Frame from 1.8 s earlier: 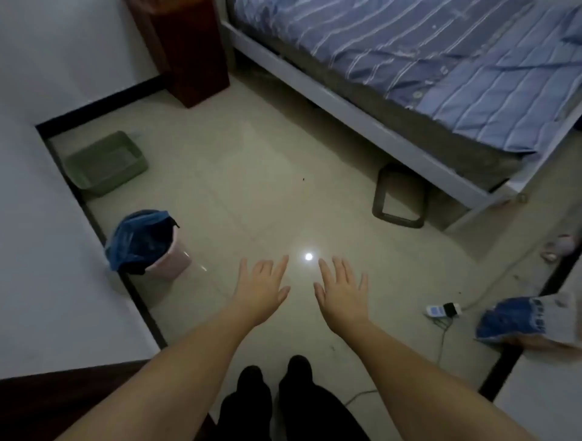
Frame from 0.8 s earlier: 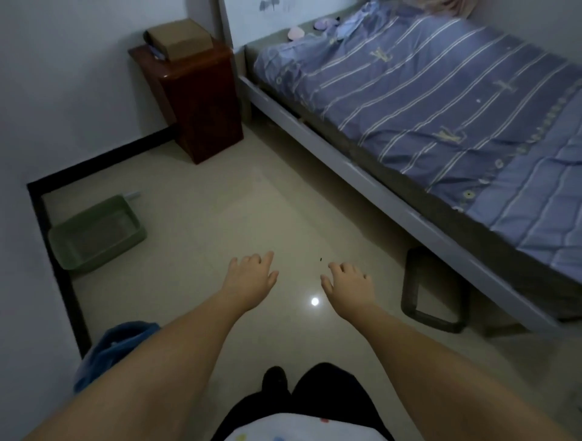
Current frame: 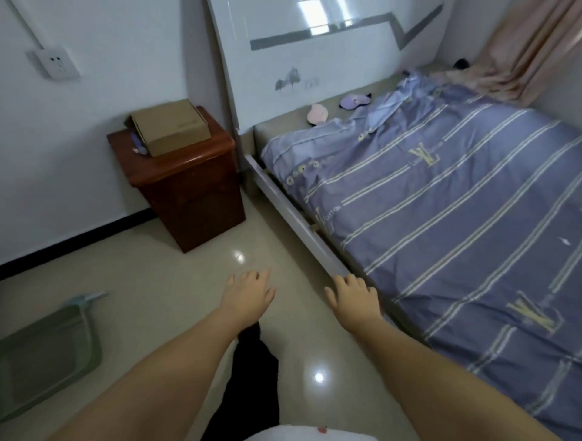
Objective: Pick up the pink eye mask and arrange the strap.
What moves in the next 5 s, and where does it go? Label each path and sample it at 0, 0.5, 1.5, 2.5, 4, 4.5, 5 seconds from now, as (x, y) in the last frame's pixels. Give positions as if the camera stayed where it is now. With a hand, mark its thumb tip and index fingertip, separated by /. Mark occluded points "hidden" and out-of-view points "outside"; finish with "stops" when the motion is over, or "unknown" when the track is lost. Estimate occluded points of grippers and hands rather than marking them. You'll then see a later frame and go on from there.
pink eye mask: (317, 115) (317, 115) (318, 116) (317, 41) (260, 20) (262, 24) (251, 26)
left hand: (273, 287)/(267, 271) (280, 151)/(278, 144) (310, 115)/(309, 118) (313, 33)/(316, 29) (249, 31)/(255, 8) (258, 32)/(267, 23) (242, 23)/(249, 10)
right hand: (327, 289)/(335, 283) (316, 156)/(322, 160) (324, 116)/(327, 120) (324, 35)/(328, 39) (263, 28)/(257, 22) (254, 13)/(249, 17) (256, 28)/(255, 17)

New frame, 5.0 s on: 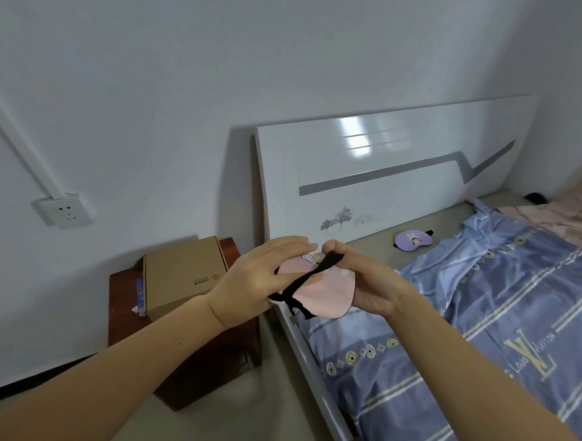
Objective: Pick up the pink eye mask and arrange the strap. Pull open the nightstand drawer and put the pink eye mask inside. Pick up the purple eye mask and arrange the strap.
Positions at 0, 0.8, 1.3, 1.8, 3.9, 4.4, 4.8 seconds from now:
pink eye mask: (320, 286) (247, 313) (229, 352) (237, 331) (170, 371) stops
wooden nightstand drawer: (200, 350) (200, 350) (200, 350) (163, 329) (241, 375) stops
left hand: (305, 274)/(320, 257) (237, 309)/(246, 312) (170, 377)/(172, 376) (146, 377)/(134, 369) (160, 385)/(168, 384) (236, 294)/(243, 292) (348, 245)/(346, 240)
right hand: (326, 267)/(326, 257) (249, 301)/(247, 307) (239, 346)/(236, 348) (249, 326)/(248, 317) (198, 361)/(203, 361) (283, 300)/(288, 304) (386, 260)/(394, 254)

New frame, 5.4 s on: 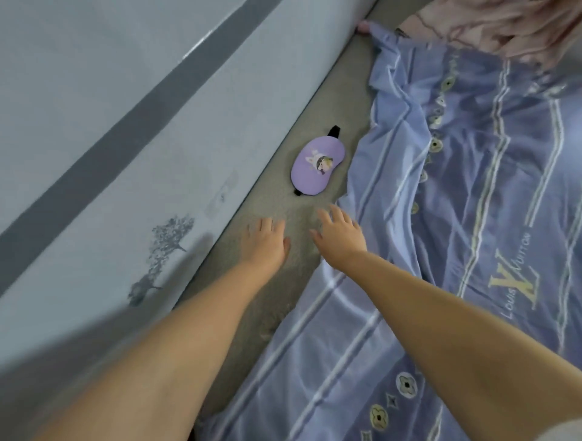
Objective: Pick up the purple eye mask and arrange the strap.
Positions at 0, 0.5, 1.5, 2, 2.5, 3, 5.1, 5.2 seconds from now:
purple eye mask: (317, 165) (317, 158) outside hidden hidden hidden hidden hidden
left hand: (285, 236)/(278, 221) (276, 238)/(276, 223) outside unknown
right hand: (314, 228)/(321, 207) (307, 185)/(310, 172) outside unknown

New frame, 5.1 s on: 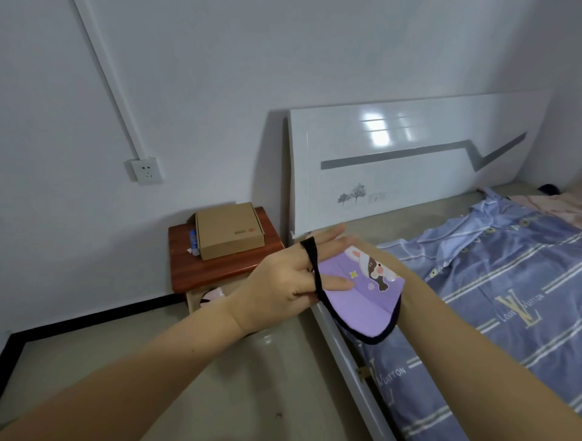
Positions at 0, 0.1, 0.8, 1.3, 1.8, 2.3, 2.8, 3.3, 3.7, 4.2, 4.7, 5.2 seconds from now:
purple eye mask: hidden (353, 291) (292, 234) (318, 240) (308, 230) (315, 221) (327, 219) (313, 242) (302, 271) (308, 285) (307, 264) (267, 279)

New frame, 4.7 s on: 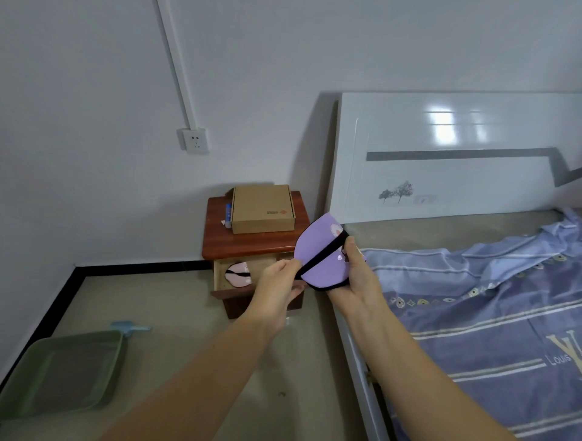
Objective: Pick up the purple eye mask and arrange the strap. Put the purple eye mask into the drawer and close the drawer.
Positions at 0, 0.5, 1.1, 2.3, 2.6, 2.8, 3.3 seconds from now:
purple eye mask: (323, 254) (283, 261) (258, 235) (267, 269) (266, 268) (266, 268) hidden
wooden nightstand drawer: (256, 276) (256, 276) (256, 276) (256, 276) (256, 276) (263, 272) (262, 258)
left hand: (302, 261)/(312, 260) (266, 258)/(268, 250) (244, 242)/(243, 233) (252, 275)/(256, 273) (245, 298)/(248, 295) (240, 284)/(241, 280) (238, 256)/(241, 261)
right hand: (342, 237)/(335, 241) (297, 265)/(294, 261) (266, 240)/(263, 244) (279, 270)/(281, 274) (282, 284)/(279, 293) (287, 279)/(284, 284) (285, 260)/(282, 256)

